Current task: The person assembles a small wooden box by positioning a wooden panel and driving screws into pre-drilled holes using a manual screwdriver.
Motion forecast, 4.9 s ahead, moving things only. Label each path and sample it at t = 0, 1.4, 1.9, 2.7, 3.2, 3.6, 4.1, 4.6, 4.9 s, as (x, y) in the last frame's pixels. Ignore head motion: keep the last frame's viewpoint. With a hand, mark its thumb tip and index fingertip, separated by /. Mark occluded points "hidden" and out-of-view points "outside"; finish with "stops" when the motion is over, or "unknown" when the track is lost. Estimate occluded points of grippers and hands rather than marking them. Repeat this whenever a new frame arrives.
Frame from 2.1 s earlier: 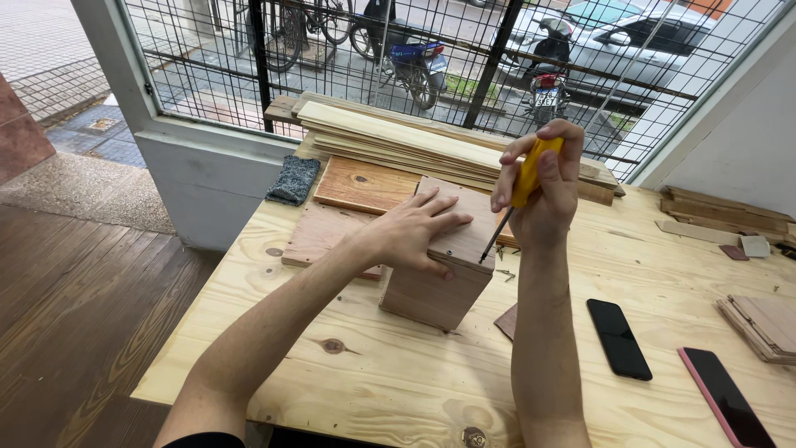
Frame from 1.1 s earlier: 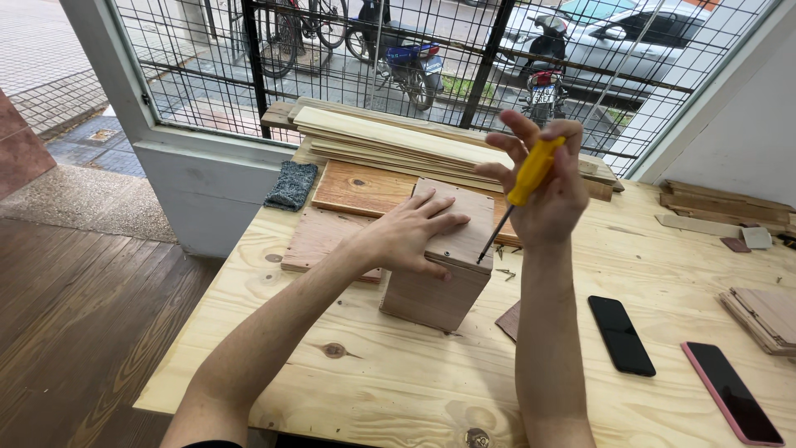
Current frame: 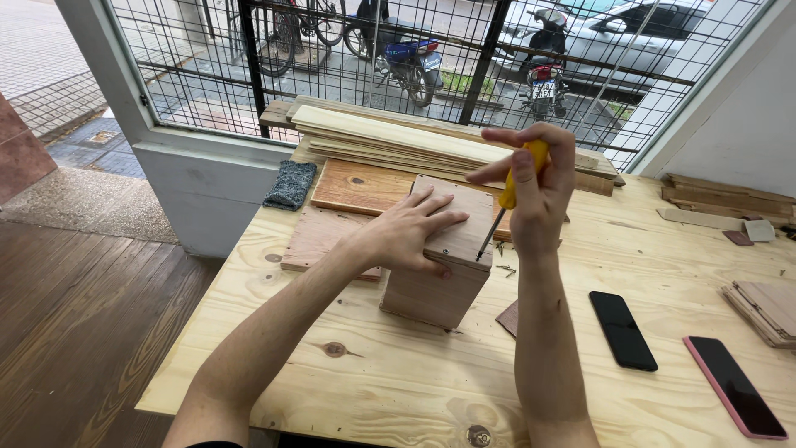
right hand: (529, 145)/(528, 135) (547, 142)/(538, 134) (541, 146)/(532, 114) (554, 143)/(546, 120) (571, 143)/(551, 126) (553, 151)/(539, 127) (558, 140)/(551, 121) (543, 143)/(538, 126) (567, 144)/(553, 132)

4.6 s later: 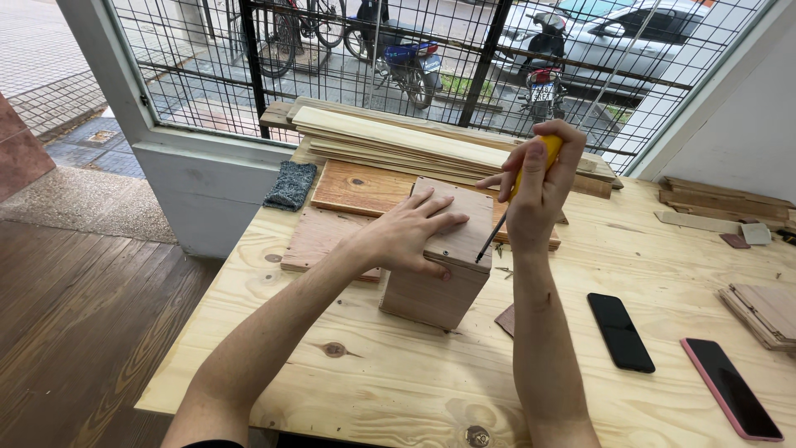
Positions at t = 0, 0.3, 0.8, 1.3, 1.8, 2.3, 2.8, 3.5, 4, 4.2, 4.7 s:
right hand: (543, 146)/(538, 129) (567, 147)/(553, 135) (544, 149)/(533, 139) (551, 150)/(527, 138) (540, 148)/(523, 136) (543, 145)/(539, 142) (552, 145)/(539, 142) (528, 146)/(522, 132) (544, 143)/(530, 140) (539, 143)/(525, 135) (541, 143)/(536, 135)

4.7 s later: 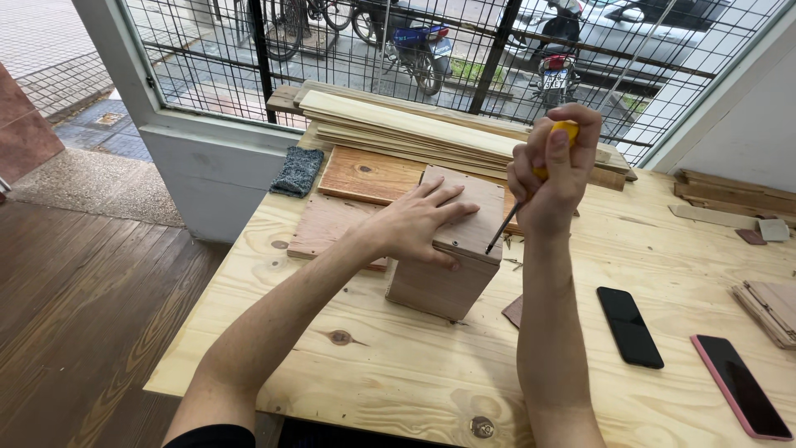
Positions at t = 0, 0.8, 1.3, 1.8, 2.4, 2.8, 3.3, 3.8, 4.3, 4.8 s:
right hand: (563, 129)/(559, 121) (549, 138)/(542, 125) (570, 138)/(566, 137) (548, 128)/(541, 119) (547, 134)/(544, 121) (559, 137)/(546, 120) (568, 133)/(556, 128) (568, 139)/(555, 138) (555, 128)/(545, 122) (548, 137)/(546, 127)

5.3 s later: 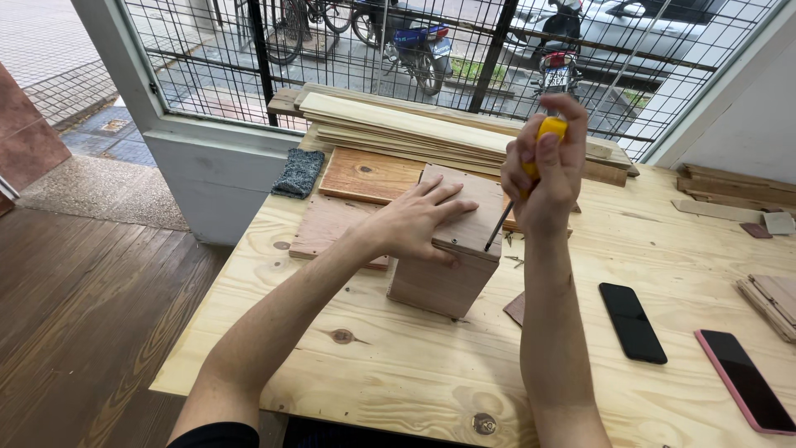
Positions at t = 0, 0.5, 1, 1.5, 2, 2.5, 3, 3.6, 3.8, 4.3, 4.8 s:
yellow-handled screwdriver: (524, 183) (527, 187) (521, 186) (524, 193) (525, 187) (524, 188) (520, 185) (523, 191) (521, 191) (521, 193) (600, 173)
right hand: (551, 131)/(544, 111) (570, 130)/(538, 126) (559, 120)/(538, 117) (557, 139)/(545, 126) (558, 128)/(546, 126) (558, 133)/(549, 132) (550, 131)/(540, 122) (556, 133)/(549, 124) (547, 139)/(540, 130) (544, 140)/(539, 131) (583, 120)/(612, 111)

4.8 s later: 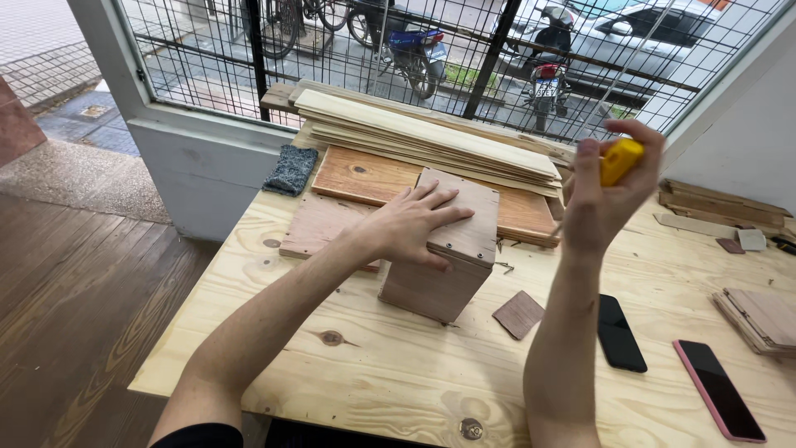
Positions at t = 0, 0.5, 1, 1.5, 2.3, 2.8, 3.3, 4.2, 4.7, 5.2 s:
yellow-handled screwdriver: (597, 183) (517, 185) (549, 244) (556, 264) (541, 282) stops
small wooden box: (440, 250) (443, 239) (453, 251) (452, 238) (450, 244) (448, 245) (443, 242) (426, 242) (427, 242) (432, 244)
small dark screw: hidden hidden hidden hidden hidden (511, 247) (524, 216) (476, 244) (479, 247) (479, 238)
left hand: (450, 276)/(471, 214) (485, 287)/(505, 259) (408, 248)/(451, 212) (417, 214)/(440, 190) (432, 231)/(451, 236) (432, 269)/(419, 240) (433, 247)/(437, 250) (403, 246)/(384, 216) (402, 247)/(385, 218) (413, 261)/(386, 220)
right hand: (584, 131)/(613, 123) (491, 200)/(490, 187) (518, 261)/(500, 244) (525, 242)/(520, 236) (518, 248)/(513, 240) (515, 249)/(512, 243) (530, 222)/(523, 213) (480, 242)/(475, 240) (484, 248)/(475, 239) (485, 240)/(480, 232)

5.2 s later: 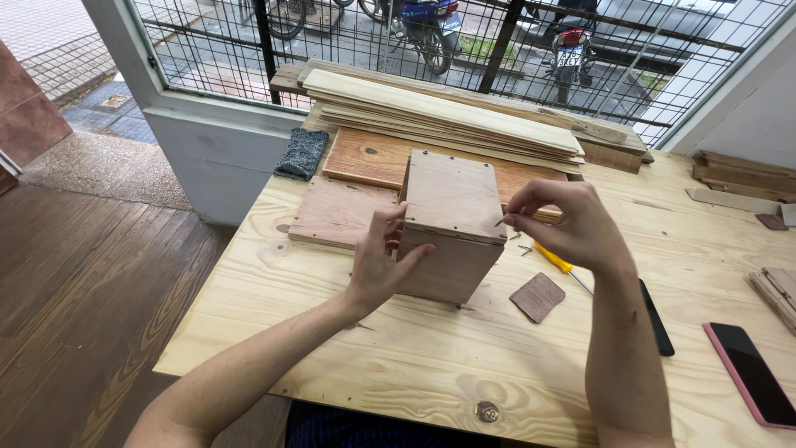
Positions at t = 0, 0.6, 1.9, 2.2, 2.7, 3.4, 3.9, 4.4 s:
small dark screw: (499, 223) (463, 222) stops
right hand: (506, 224)/(501, 216) (468, 216)/(466, 208) (470, 225)/(463, 220) (469, 228)/(467, 219) (459, 221)/(459, 211) (464, 223)/(461, 220) stops

